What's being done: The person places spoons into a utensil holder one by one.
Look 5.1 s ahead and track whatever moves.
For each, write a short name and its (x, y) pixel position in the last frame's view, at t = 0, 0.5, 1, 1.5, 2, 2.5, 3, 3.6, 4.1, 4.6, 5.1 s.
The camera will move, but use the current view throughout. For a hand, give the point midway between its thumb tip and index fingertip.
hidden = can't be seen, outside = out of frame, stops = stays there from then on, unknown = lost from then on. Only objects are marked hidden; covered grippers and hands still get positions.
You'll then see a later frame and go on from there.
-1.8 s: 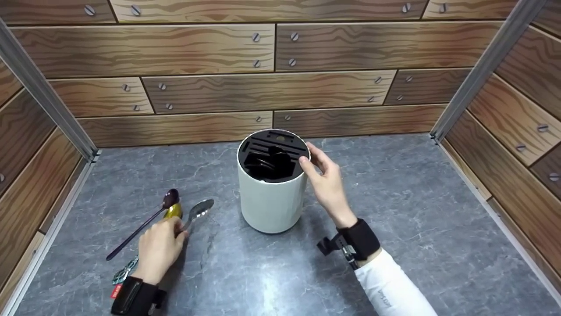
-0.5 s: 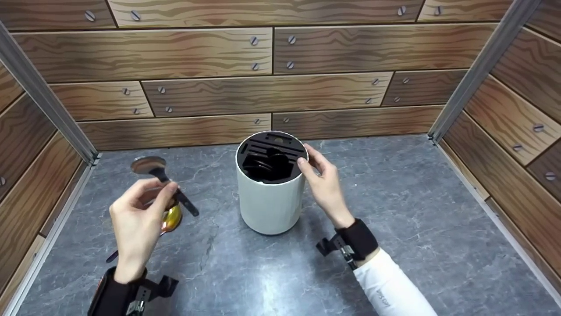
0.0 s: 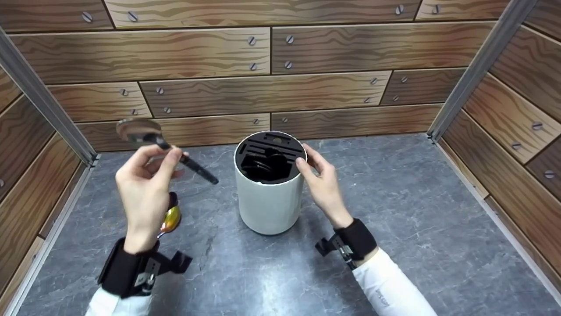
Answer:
silver spoon with dark handle: (174, 153) (196, 124) (227, 131) (240, 140) (246, 145) (246, 150) stops
left hand: (191, 155) (210, 129) (240, 132) (253, 144) (258, 155) (254, 161) (255, 163) (252, 164) (232, 168) (190, 197) (169, 222)

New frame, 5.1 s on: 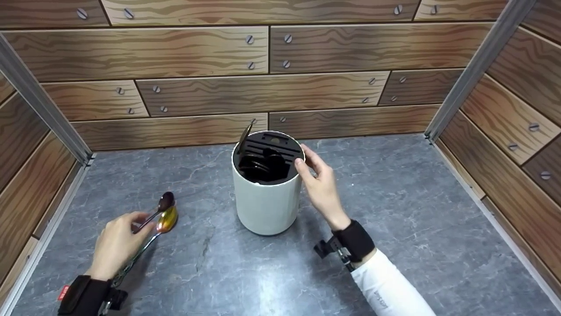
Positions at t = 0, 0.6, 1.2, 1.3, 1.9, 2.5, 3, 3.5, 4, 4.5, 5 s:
iridescent gold spoon with ornate handle: (146, 246) (146, 246) (153, 239) (153, 239) (158, 232) (162, 209) (168, 196) (179, 183) (195, 153) (213, 134) (233, 144)
left hand: (166, 222) (167, 236) (168, 243) (165, 244) (172, 233) (177, 204) (180, 192) (190, 179) (203, 152) (218, 136) (239, 143)

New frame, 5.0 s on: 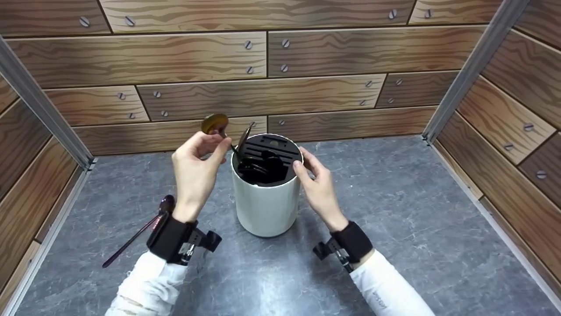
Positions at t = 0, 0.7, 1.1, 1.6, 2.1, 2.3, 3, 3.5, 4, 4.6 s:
iridescent gold spoon with ornate handle: (231, 147) (239, 150) (240, 152) (242, 159) (245, 160) (249, 158) (255, 157) stops
left hand: (238, 145) (249, 155) (251, 160) (252, 169) (252, 169) (252, 168) (237, 169) (199, 182) (175, 198) (166, 213)

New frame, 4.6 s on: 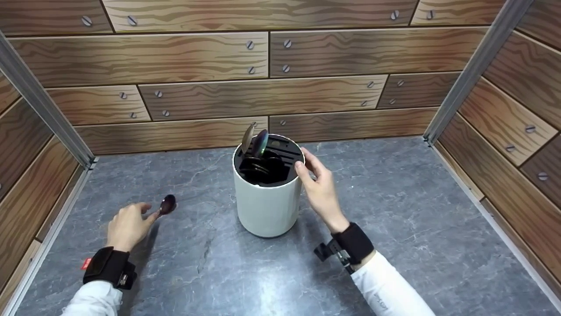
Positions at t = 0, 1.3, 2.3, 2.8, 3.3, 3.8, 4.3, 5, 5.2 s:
slender dark purple spoon: (157, 217) (160, 222) (164, 211) (173, 188) (179, 168) (179, 146) (210, 138) (238, 154) (243, 157)
left hand: (167, 213) (170, 229) (180, 198) (182, 179) (185, 161) (184, 141) (212, 133) (247, 150) (251, 156)

